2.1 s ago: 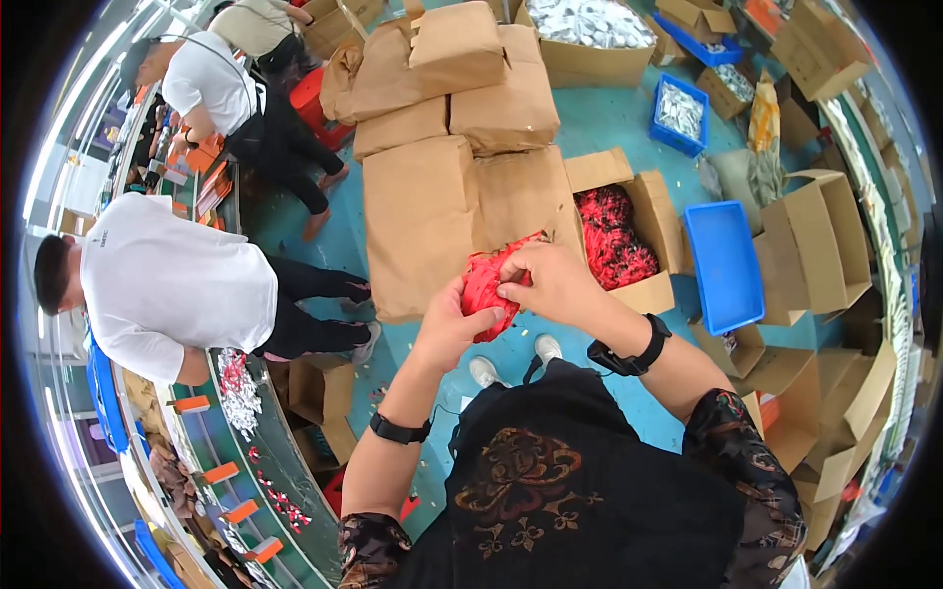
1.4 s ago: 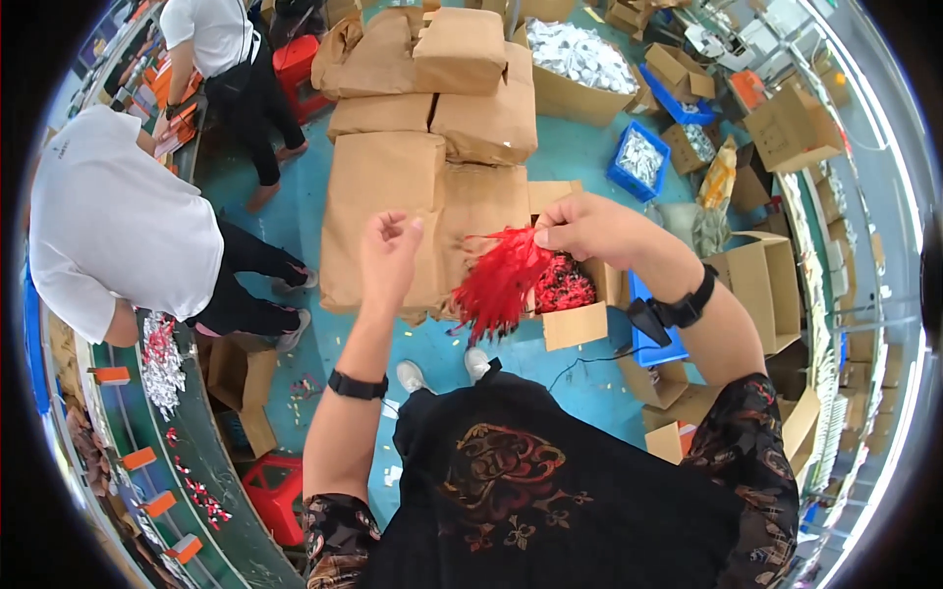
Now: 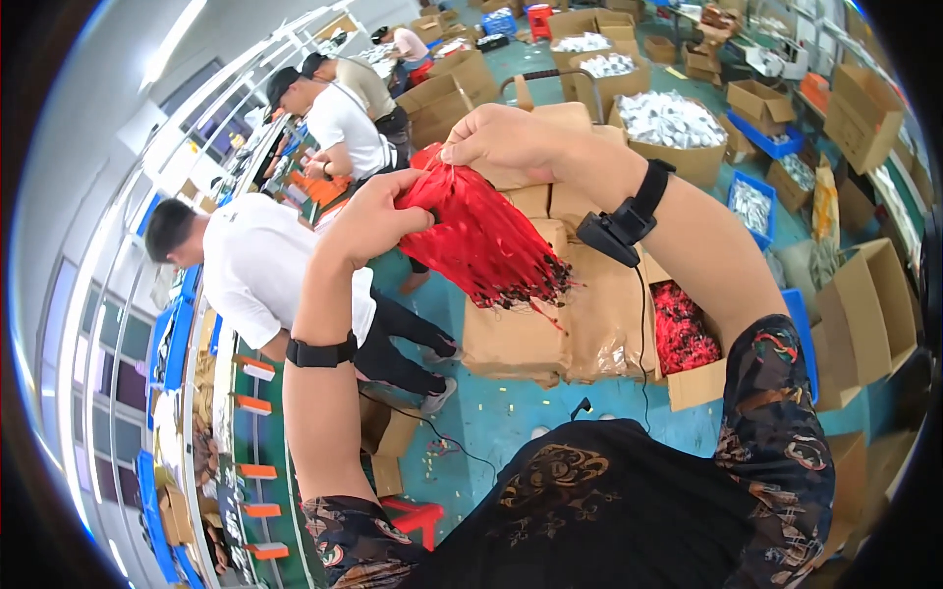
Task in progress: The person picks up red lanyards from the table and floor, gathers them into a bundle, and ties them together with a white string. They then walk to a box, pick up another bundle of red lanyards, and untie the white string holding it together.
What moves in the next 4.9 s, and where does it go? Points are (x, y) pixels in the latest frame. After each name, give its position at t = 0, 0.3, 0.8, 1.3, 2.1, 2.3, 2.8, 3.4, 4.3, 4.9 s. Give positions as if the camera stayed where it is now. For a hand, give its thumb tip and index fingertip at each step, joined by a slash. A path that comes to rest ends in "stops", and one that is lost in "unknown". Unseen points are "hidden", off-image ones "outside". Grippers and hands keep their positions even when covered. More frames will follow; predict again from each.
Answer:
bundle of red lanyards: (479, 233) (458, 245) (446, 273) (429, 289) (462, 298) (462, 292) (454, 295) (454, 279) (454, 309) (409, 433)
left hand: (427, 221)/(439, 196) (405, 207)/(406, 172) (406, 218)/(399, 193) (407, 241)/(395, 210) (444, 261)/(426, 225) (445, 271)/(439, 235) (431, 265)/(424, 230) (392, 259)/(422, 221) (398, 363)/(399, 346) (406, 470)/(402, 463)
right hand: (445, 158)/(448, 168) (397, 156)/(407, 169) (388, 184)/(398, 194) (414, 237)/(412, 221) (436, 251)/(429, 243) (446, 246)/(436, 238) (441, 261)/(414, 241) (446, 250)/(404, 240) (518, 299)/(512, 305) (442, 391)/(432, 388)

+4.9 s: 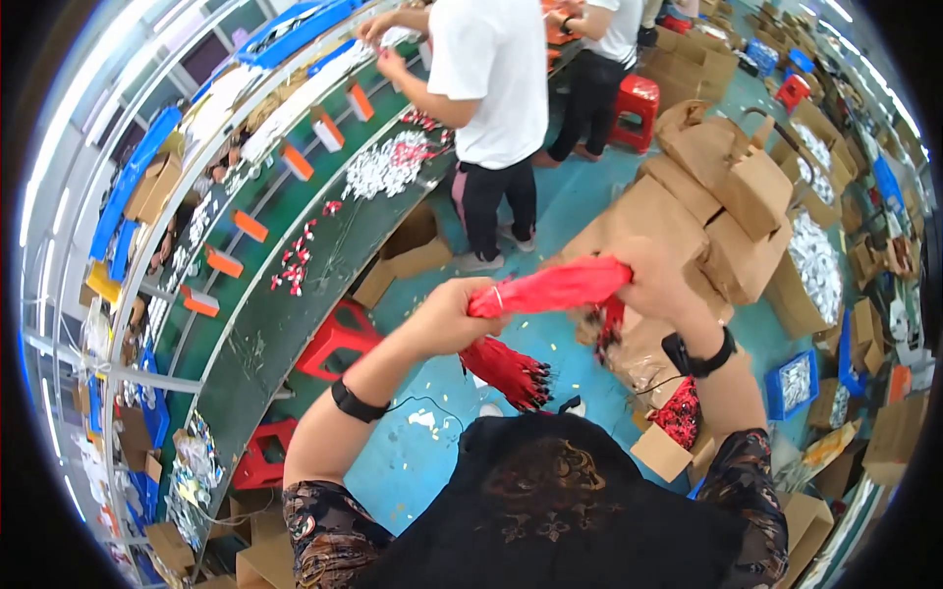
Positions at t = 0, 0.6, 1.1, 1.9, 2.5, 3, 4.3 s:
bundle of red lanyards: (542, 290) (371, 350) (344, 317) (316, 306) (332, 325) (348, 335) (338, 362)
left hand: (502, 320)/(501, 309) (381, 348)/(358, 334) (362, 321)/(330, 312) (321, 307)/(298, 300) (335, 313)/(324, 299) (370, 343)/(369, 308) (372, 390)/(356, 388)
right hand: (609, 283)/(604, 272) (409, 363)/(407, 334) (356, 312)/(350, 304) (321, 279)/(324, 280) (320, 308)/(335, 307) (343, 305)/(344, 315) (365, 302)/(399, 298)

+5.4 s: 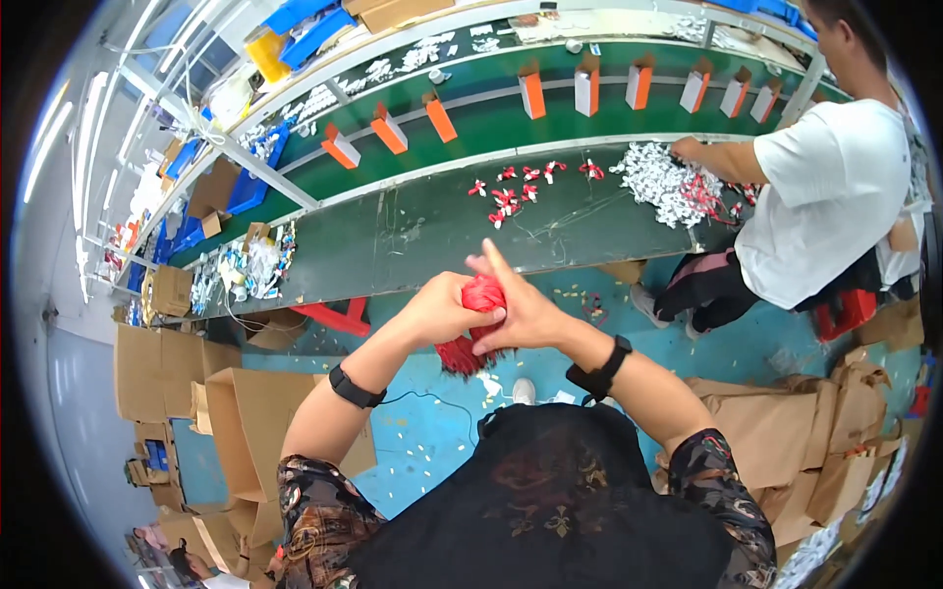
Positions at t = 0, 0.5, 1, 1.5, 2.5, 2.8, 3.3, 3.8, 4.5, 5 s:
bundle of red lanyards: (477, 312) (476, 291) (476, 322) (552, 323) (661, 267) (650, 244) (634, 262) (694, 251) (681, 186) (645, 171)
left hand: (497, 316)/(488, 309) (448, 313)/(447, 290) (464, 313)/(465, 298) (534, 340)/(561, 290) (563, 201)/(562, 195) (543, 205)/(539, 191) (626, 222)/(635, 172) (668, 214)/(677, 169) (671, 206)/(697, 186) (618, 184)/(629, 180)
right hand: (480, 350)/(491, 244) (496, 298)/(479, 280) (465, 324)/(453, 246) (572, 338)/(571, 328) (688, 314)/(687, 297) (680, 284)/(679, 271) (665, 309)/(674, 301) (697, 288)/(700, 274) (692, 189)/(686, 182) (663, 177)/(667, 171)

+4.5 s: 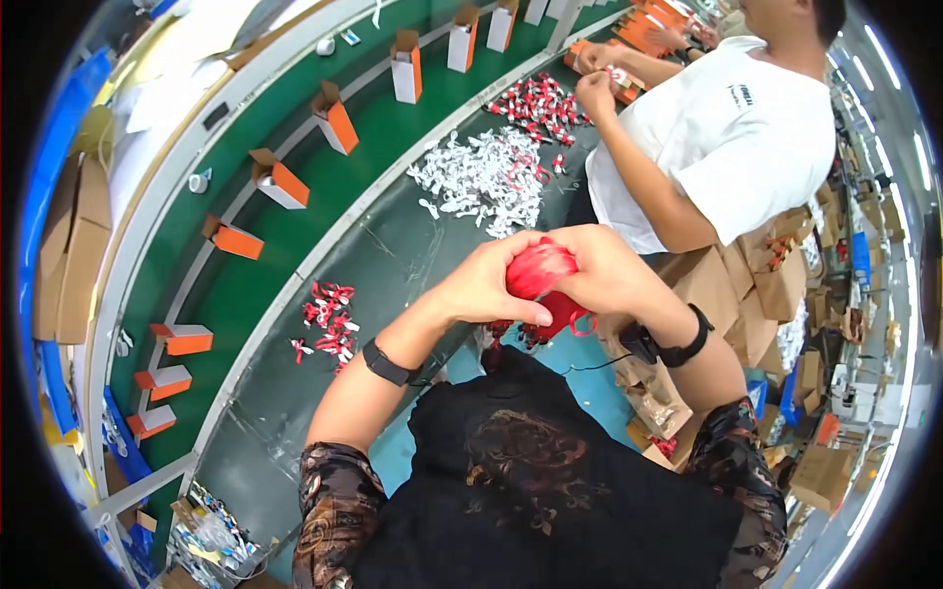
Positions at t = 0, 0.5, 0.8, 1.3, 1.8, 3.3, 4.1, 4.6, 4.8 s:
bundle of red lanyards: (541, 275) (490, 305) (448, 261) (404, 233) (403, 215) (422, 239) (416, 234) stops
left hand: (545, 314)/(554, 252) (468, 333)/(475, 315) (440, 306)/(442, 282) (368, 216)/(370, 213) (343, 236)/(376, 200) (465, 290)/(490, 267) (425, 302)/(450, 299) (388, 281)/(403, 283) (393, 265)/(403, 266)
right hand: (559, 277)/(545, 266) (529, 311)/(528, 294) (492, 255)/(480, 236) (383, 205)/(385, 199) (441, 239)/(431, 230) (391, 206)/(383, 204) (504, 339)/(501, 322) (524, 381)/(518, 373) (584, 401)/(583, 398)

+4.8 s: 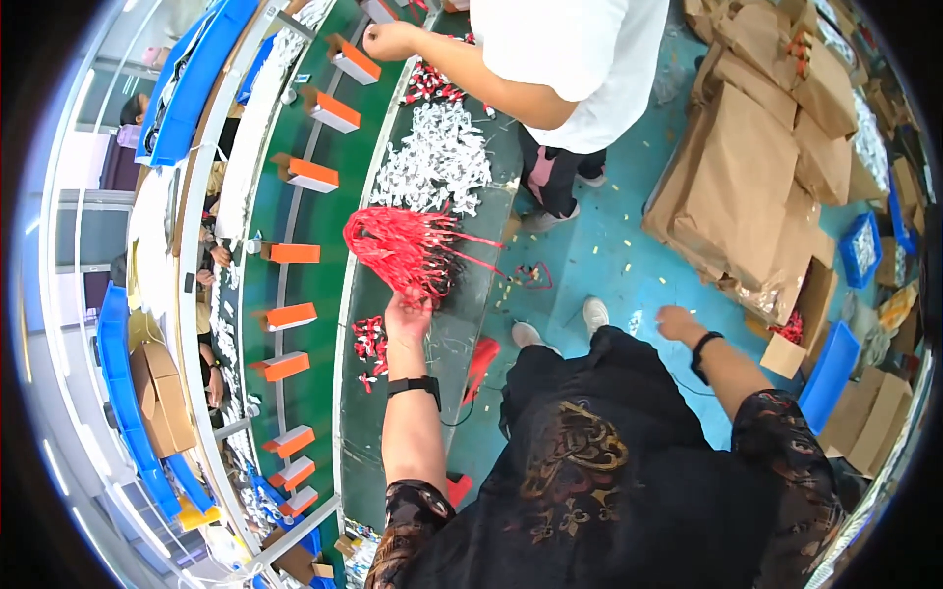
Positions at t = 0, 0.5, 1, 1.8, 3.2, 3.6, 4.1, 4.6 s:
single red lanyard: (533, 275) (533, 275) (533, 275) (532, 280) (553, 447) (499, 439) (452, 456) (425, 395)
left hand: (398, 290)/(406, 287) (425, 308)/(426, 309) (539, 369)/(538, 362) (550, 295)/(544, 297) (558, 468)/(546, 475) (459, 432)/(454, 426) (415, 447)/(462, 428) (420, 406)/(434, 407)
right hand: (660, 326)/(660, 322) (678, 357)/(679, 353) (675, 438)/(676, 434) (732, 410)/(733, 413) (589, 448)/(567, 444) (495, 465)/(506, 453) (422, 464)/(422, 456) (439, 342)/(447, 339)

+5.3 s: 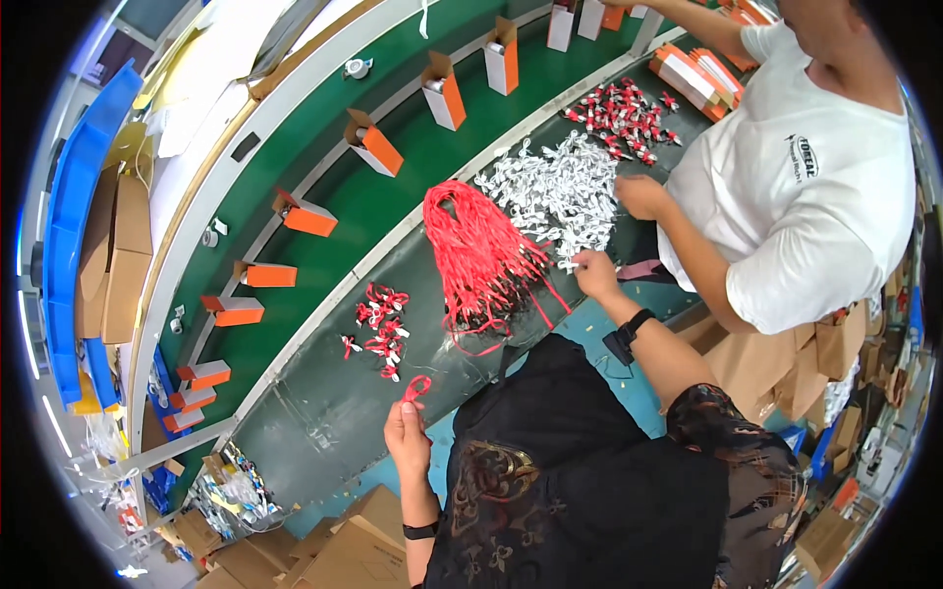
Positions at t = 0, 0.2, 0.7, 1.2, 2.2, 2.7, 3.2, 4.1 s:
single red lanyard: (415, 390) (396, 385) (402, 386) (403, 405) (369, 360) (374, 353) hidden hidden
small coiled white cable: (569, 265) (569, 259) (449, 299) (403, 405) (389, 363) (384, 345) hidden hidden
left hand: (406, 404)/(421, 410) (387, 398)/(403, 405) (383, 398)/(400, 404) (380, 402)/(386, 404) (366, 365)/(373, 353) (390, 357)/(387, 344) (400, 329)/(411, 300) (405, 380)/(405, 376)
right hand: (579, 269)/(576, 262) (578, 262)/(578, 256) (457, 305)/(452, 292) (411, 411)/(411, 397) (388, 379)/(385, 370) (388, 356)/(367, 326) (424, 316)/(416, 309) outside

